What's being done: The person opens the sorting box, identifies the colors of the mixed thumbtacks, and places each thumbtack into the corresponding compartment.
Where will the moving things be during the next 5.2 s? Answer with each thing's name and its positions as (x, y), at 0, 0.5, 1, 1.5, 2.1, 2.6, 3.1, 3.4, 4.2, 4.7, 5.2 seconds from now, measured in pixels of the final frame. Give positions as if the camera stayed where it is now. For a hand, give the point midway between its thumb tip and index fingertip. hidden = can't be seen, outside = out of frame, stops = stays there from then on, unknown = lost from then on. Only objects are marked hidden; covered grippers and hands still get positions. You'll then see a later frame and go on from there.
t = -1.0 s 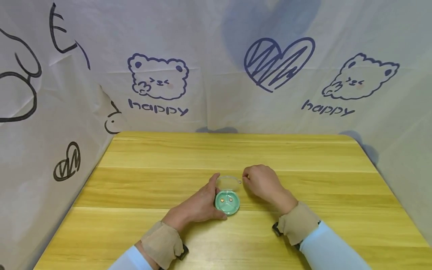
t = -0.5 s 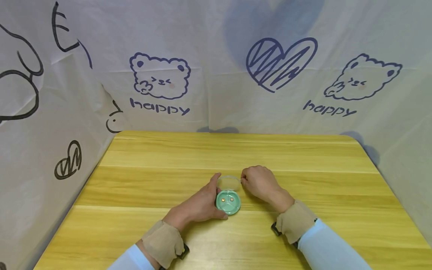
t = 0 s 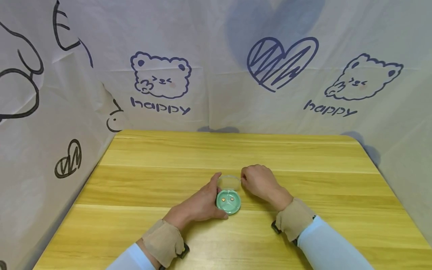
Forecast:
purple thumbtack: hidden hidden hidden (247, 173) (249, 170) (253, 171) (257, 171) (255, 171) stops
right hand: (240, 177) (241, 178) (244, 177) (246, 171) (247, 170) (252, 171) (255, 170) (253, 171) stops

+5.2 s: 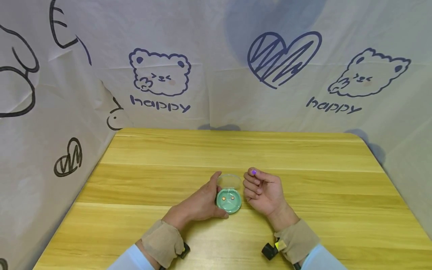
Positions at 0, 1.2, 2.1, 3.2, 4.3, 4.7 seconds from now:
purple thumbtack: (253, 173) (234, 194) (234, 199) stops
right hand: (251, 172) (235, 193) (234, 194) (253, 172) stops

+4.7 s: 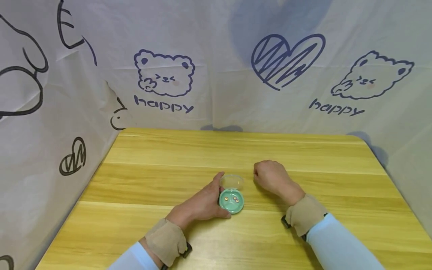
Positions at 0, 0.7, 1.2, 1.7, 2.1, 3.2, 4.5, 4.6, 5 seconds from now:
green thumbtack: hidden hidden hidden hidden (252, 173) (259, 164) stops
right hand: (255, 174) (254, 174) (254, 175) (254, 175) (251, 173) (258, 164) unknown

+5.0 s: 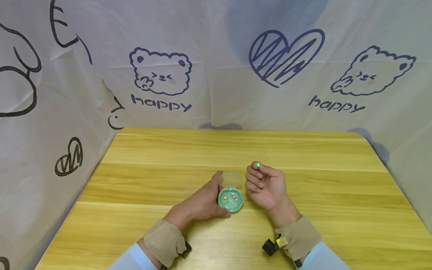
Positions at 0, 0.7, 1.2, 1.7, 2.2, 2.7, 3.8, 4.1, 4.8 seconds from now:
green thumbtack: (257, 165) (234, 185) (228, 201) (229, 203) stops
right hand: (255, 165) (231, 184) (228, 201) (230, 200) (229, 200) (231, 188) (238, 176) (237, 181) (230, 195)

